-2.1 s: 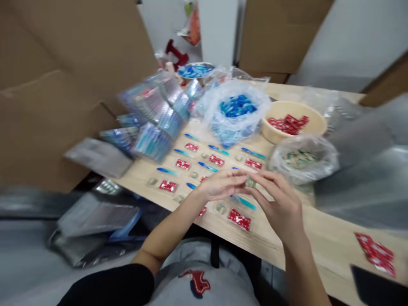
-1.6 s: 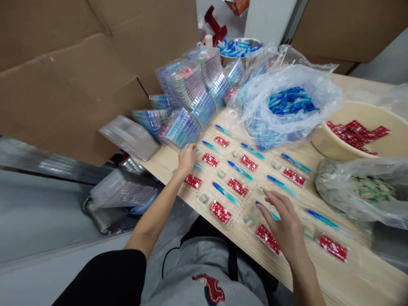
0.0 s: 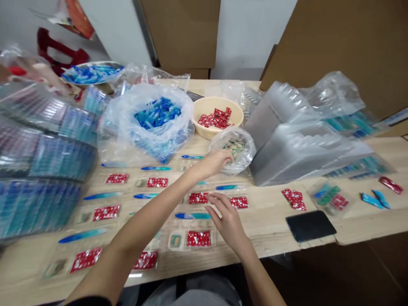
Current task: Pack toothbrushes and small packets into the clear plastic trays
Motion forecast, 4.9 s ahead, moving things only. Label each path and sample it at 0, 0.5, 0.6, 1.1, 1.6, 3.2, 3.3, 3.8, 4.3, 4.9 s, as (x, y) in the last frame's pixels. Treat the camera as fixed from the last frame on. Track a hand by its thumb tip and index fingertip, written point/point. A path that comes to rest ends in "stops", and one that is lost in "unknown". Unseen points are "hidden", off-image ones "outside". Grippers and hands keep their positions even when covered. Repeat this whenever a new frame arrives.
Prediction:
small bunch of green packets: hidden hidden hidden hidden (241, 147) (256, 153) (259, 154) (252, 155) (245, 162) (208, 189)
right hand: (209, 207)/(206, 197) (235, 202)/(232, 194) (237, 200)/(234, 192) (253, 180)/(251, 172) (241, 154)/(238, 149) (254, 159)/(256, 153) (257, 160)/(259, 155) (247, 163)/(249, 154) (242, 170)/(242, 155) (218, 189)/(206, 172)

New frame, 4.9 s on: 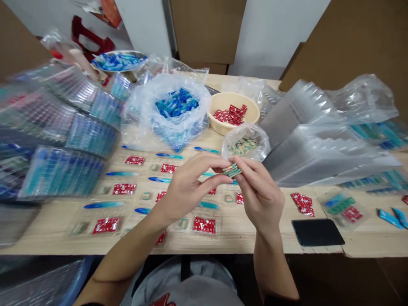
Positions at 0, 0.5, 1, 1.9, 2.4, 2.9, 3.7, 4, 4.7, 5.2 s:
small bunch of green packets: (232, 170) (136, 176) hidden hidden (116, 156) stops
clear tray with toothbrush and packets: (102, 219) (102, 219) (102, 219) (102, 219) (102, 219) (102, 219) (96, 215) (73, 228) (141, 239) (148, 223)
left hand: (230, 178)/(231, 168) (129, 189)/(129, 183) (67, 225)/(73, 219) (31, 230)/(55, 219) unknown
right hand: (235, 176)/(230, 156) (132, 178)/(138, 175) unknown

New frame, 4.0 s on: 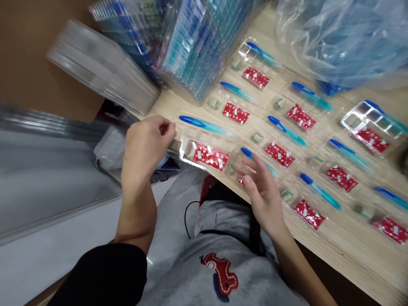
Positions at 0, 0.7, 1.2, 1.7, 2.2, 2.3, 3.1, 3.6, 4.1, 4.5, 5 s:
clear tray with toothbrush and packets: (204, 145) (259, 200) (258, 181) (240, 183) (324, 222) (329, 220) outside outside outside stops
clear tray with toothbrush and packets: (340, 170) (340, 170) (340, 170) (340, 170) (340, 170) (340, 170) (340, 170) (340, 170) (340, 170) (337, 176) (348, 221)
left hand: (172, 125)/(172, 130) (232, 191)/(230, 172) (237, 168)/(232, 155) (223, 170)/(217, 159) (295, 203)/(285, 186) (308, 205)/(297, 188) (393, 245)/(381, 222) (399, 245)/(384, 219) (396, 249)/(381, 225) (313, 190)/(317, 177) (313, 204)/(321, 194)
right hand: (246, 179)/(252, 156) (280, 228)/(290, 202) (274, 202)/(284, 186) (252, 204)/(262, 186) (343, 250)/(347, 226) (352, 248)/(350, 227) outside outside outside (344, 212)/(349, 199) (349, 258)/(349, 251)

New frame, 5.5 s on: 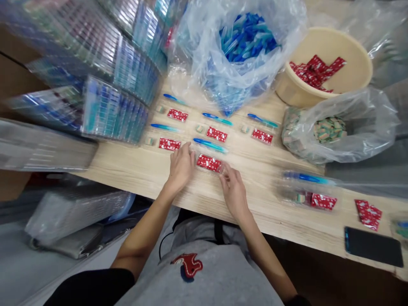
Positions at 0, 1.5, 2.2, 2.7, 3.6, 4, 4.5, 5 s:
small green packet: (151, 141) (151, 141) (159, 143) (164, 144) hidden hidden hidden hidden
small bunch of green packets: (161, 110) (161, 110) (161, 110) hidden hidden hidden (226, 147) (228, 140)
clear tray with toothbrush and packets: (209, 156) (264, 126) (245, 144) (245, 144) (245, 144) (245, 144) hidden hidden
clear tray with toothbrush and packets: (166, 139) (166, 139) (166, 138) (181, 140) hidden hidden hidden hidden
clear tray with toothbrush and packets: (175, 110) (175, 110) (175, 110) (173, 108) (183, 149) (183, 150) (251, 148) (254, 144)
left hand: (192, 153)/(189, 143) (246, 114)/(243, 110) (159, 136)/(152, 129) (160, 116)/(167, 114) (179, 164)/(178, 157) (166, 147)/(159, 132) (229, 136)/(227, 129) (233, 122)/(238, 130)
right hand: (220, 174)/(222, 163) (279, 138)/(275, 135) (226, 156)/(226, 148) (194, 148)/(202, 143) (204, 158)/(203, 160) (203, 160)/(203, 163) (268, 155)/(263, 159) (268, 150)/(258, 151)

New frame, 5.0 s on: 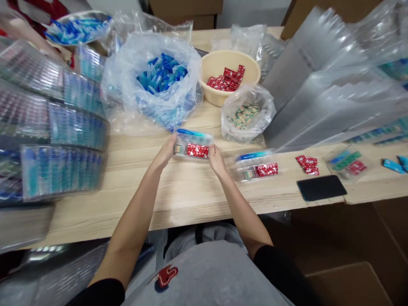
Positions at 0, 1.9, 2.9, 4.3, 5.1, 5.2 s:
clear tray with toothbrush and packets: (193, 144) (134, 162) (110, 158) stops
empty clear plastic tray: hidden hidden hidden hidden (146, 180) (117, 189)
left hand: (172, 134)/(181, 139) (101, 154)/(108, 157) (168, 116)/(174, 107) unknown
right hand: (209, 145)/(204, 149) (142, 174)/(167, 154) (227, 151)/(225, 146) (329, 125)/(351, 107) (153, 159)/(147, 137) (135, 190)/(116, 169)

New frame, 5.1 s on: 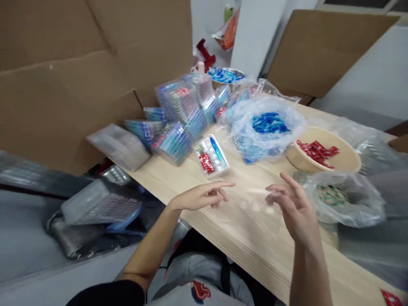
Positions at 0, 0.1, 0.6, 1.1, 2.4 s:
clear tray with toothbrush and packets: (211, 157) (211, 157) (209, 153) (211, 145) hidden
empty clear plastic tray: (250, 201) (210, 182) (192, 142) (203, 136) hidden
left hand: (227, 200)/(237, 188) (211, 189)/(221, 176) (196, 152)/(197, 145) (203, 144)/(206, 137) outside
right hand: (275, 195)/(274, 176) (239, 201)/(236, 179) (216, 152)/(218, 144) (216, 142)/(219, 141) outside

